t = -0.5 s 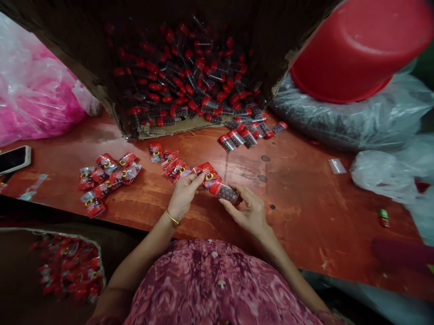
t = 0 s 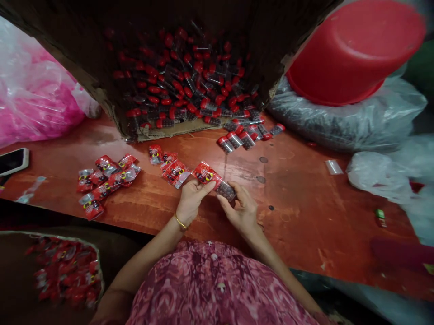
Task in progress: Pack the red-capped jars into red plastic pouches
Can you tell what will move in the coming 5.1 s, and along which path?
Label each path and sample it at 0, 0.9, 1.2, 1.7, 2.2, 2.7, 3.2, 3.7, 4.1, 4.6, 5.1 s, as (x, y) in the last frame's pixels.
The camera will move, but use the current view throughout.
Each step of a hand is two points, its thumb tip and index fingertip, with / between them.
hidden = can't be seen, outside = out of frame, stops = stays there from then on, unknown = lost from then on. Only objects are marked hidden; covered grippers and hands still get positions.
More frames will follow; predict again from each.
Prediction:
red printed plastic pouch: (205, 174) (199, 175) (177, 173) (141, 187) stops
red-capped clear jar: (223, 189) (201, 178) hidden hidden hidden hidden hidden hidden hidden hidden hidden
red-capped clear jar: (226, 144) (226, 144) (226, 144) (227, 168) (230, 174) (234, 173) (234, 173) (234, 173) (233, 173) (229, 188) (220, 191)
red printed plastic pouch: hidden hidden hidden (166, 176) (166, 176) (188, 167) (207, 166) (217, 160) (197, 169) (203, 176) (204, 177)
left hand: (218, 182)/(214, 179) (208, 177)/(208, 180) (172, 173)/(177, 177) (154, 181)/(163, 182) (188, 170)/(188, 166) (193, 171)/(189, 160) (200, 168)/(201, 174) (208, 160)/(207, 165) (200, 167)/(197, 171) (204, 167)/(201, 177) (213, 177)/(209, 177)
right hand: (220, 195)/(223, 185) (209, 189)/(212, 184) (199, 169)/(205, 168) (225, 172)/(227, 161) (226, 177)/(229, 168) (201, 166)/(199, 172) (215, 166)/(213, 177) (221, 165)/(217, 173) (224, 176)/(228, 169) (227, 194)/(231, 182) (220, 198)/(223, 185)

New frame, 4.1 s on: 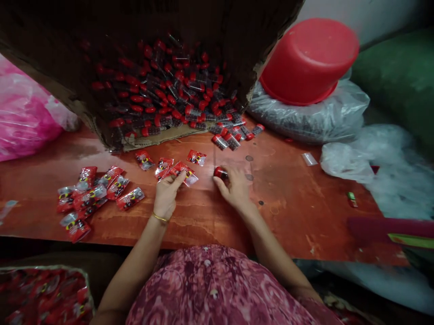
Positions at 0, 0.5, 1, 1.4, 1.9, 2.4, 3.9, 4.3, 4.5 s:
red-capped clear jar: (222, 174) (220, 189) (212, 193) (213, 187) (214, 186) (204, 186) (201, 186) (204, 187) (207, 188)
red printed plastic pouch: (185, 174) (192, 180) (194, 179) (197, 170) (195, 175) (182, 174) (180, 178) (201, 187) (205, 189)
left hand: (190, 172)/(187, 177) (194, 171)/(191, 182) (203, 180)/(200, 180) (204, 183)/(199, 181) (205, 182)/(203, 185) (198, 176)/(200, 180) (198, 183)/(199, 182) (208, 191)/(210, 184) (210, 192)/(212, 185)
right hand: (214, 178)/(217, 171) (219, 196)/(221, 184) (212, 200)/(214, 187) (211, 193)/(214, 181) (211, 192)/(215, 180) (202, 194)/(204, 182) (197, 195)/(199, 181) (213, 187)/(210, 186) (215, 187)/(213, 190)

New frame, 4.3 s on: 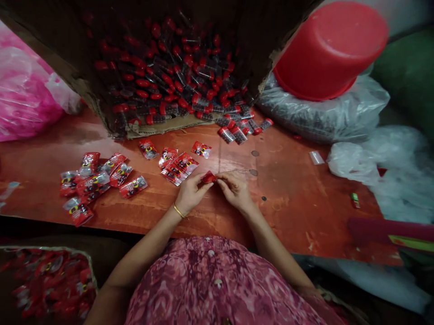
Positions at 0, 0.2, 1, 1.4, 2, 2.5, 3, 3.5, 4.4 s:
red-capped clear jar: (210, 179) (212, 181) (212, 189) hidden hidden hidden hidden hidden hidden
red printed plastic pouch: (207, 179) (211, 181) (210, 189) (114, 163) (129, 174) stops
red printed plastic pouch: (201, 149) (201, 149) (201, 149) (201, 149) (199, 148) (196, 161) (207, 171) (207, 168) (202, 168)
red-capped clear jar: (227, 135) (227, 135) (227, 135) (224, 138) (235, 158) (237, 158) (237, 158) (237, 158) (222, 184)
left hand: (213, 183)/(215, 176) (215, 185)/(217, 177) (205, 191)/(209, 185) (113, 169)/(122, 165) (121, 178)/(131, 168) (178, 173)/(174, 163) (206, 173)/(205, 172) (208, 165)/(204, 169) (206, 168)/(205, 173)
right hand: (219, 180)/(215, 179) (220, 179)/(218, 183) (220, 176)/(217, 175) (223, 143)/(223, 135) (203, 149)/(204, 149) (208, 165)/(203, 165) (213, 171)/(209, 176) (224, 163)/(215, 170) (216, 187)/(216, 186)

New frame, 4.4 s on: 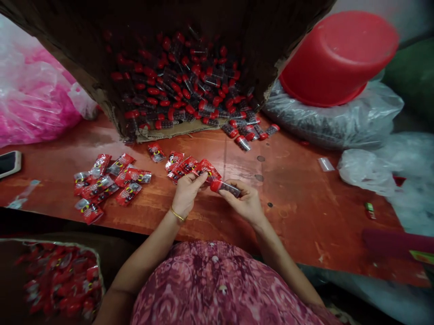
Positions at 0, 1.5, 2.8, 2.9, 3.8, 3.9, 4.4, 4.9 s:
red printed plastic pouch: (207, 172) (205, 170) (198, 163) (204, 164) (225, 186) (225, 186) (223, 180) (221, 182)
red-capped clear jar: (226, 188) (220, 183) (211, 177) (212, 176) (226, 186) (225, 187) (223, 182) (221, 184)
left hand: (211, 172)/(209, 177) (214, 177)/(211, 179) (209, 170)/(212, 170) (210, 172)/(212, 169) (221, 192)/(224, 185) (221, 192)/(223, 184) (221, 189)/(226, 180) (222, 190)/(223, 180)
right hand: (220, 191)/(220, 190) (218, 183)/(217, 186) (210, 182)/(210, 180) (213, 182)/(211, 180) (223, 191)/(220, 187) (223, 191)/(220, 188) (228, 188)/(224, 187) (226, 190)/(226, 194)

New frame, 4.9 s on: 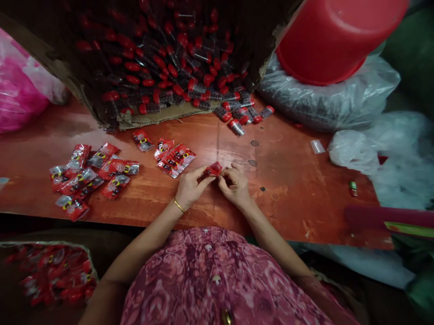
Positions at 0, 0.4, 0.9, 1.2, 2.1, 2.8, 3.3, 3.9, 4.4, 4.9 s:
red printed plastic pouch: (214, 170) (214, 172) (216, 175) (217, 176) (219, 171) (214, 175) (218, 180) (216, 183) (117, 160) hidden
red-capped clear jar: (214, 172) (214, 173) (217, 177) (217, 176) (219, 173) (214, 177) (218, 181) (216, 183) (117, 160) hidden
left hand: (215, 177)/(217, 167) (215, 179)/(215, 170) (216, 182)/(218, 176) (212, 182)/(215, 174) (217, 180)/(215, 171) (218, 185)/(214, 175) (220, 187)/(219, 178) (216, 187)/(216, 181) (134, 166)/(131, 168) (142, 143)/(142, 137)
right hand: (219, 177)/(219, 182) (220, 177)/(219, 181) (220, 179)/(217, 171) (210, 182)/(211, 179) (223, 180)/(216, 176) (222, 184)/(218, 190) (224, 184)/(219, 187) (220, 185)/(216, 187) (224, 180)/(218, 179) (218, 164)/(213, 163)

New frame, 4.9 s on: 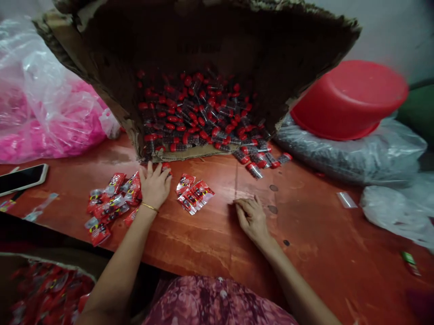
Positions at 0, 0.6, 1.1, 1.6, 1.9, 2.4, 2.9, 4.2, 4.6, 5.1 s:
filled red printed pouch: (165, 168) (147, 168) stops
red printed plastic pouch: hidden hidden hidden (205, 193) (205, 193) (205, 193) (205, 193) (222, 205) (222, 208) (222, 201)
red-capped clear jar: hidden hidden hidden hidden hidden (245, 180) (241, 204) (254, 209) (250, 204) (249, 209)
left hand: (169, 176)/(170, 170) (155, 175)/(153, 168) (150, 177)/(146, 169) (131, 208)/(99, 192) (134, 214)/(111, 195) (104, 205)/(86, 195) (200, 195)/(197, 186) (231, 214)/(225, 213) (229, 205)/(221, 208) (223, 204)/(219, 204)
right hand: (238, 206)/(233, 204) (198, 134)/(202, 126) (219, 163)/(220, 153) (236, 192)/(233, 181) (231, 207)/(226, 198) (241, 185)/(243, 174) (241, 212)/(235, 206) (229, 210)/(226, 220) (241, 202)/(247, 200) (244, 212)/(253, 203)

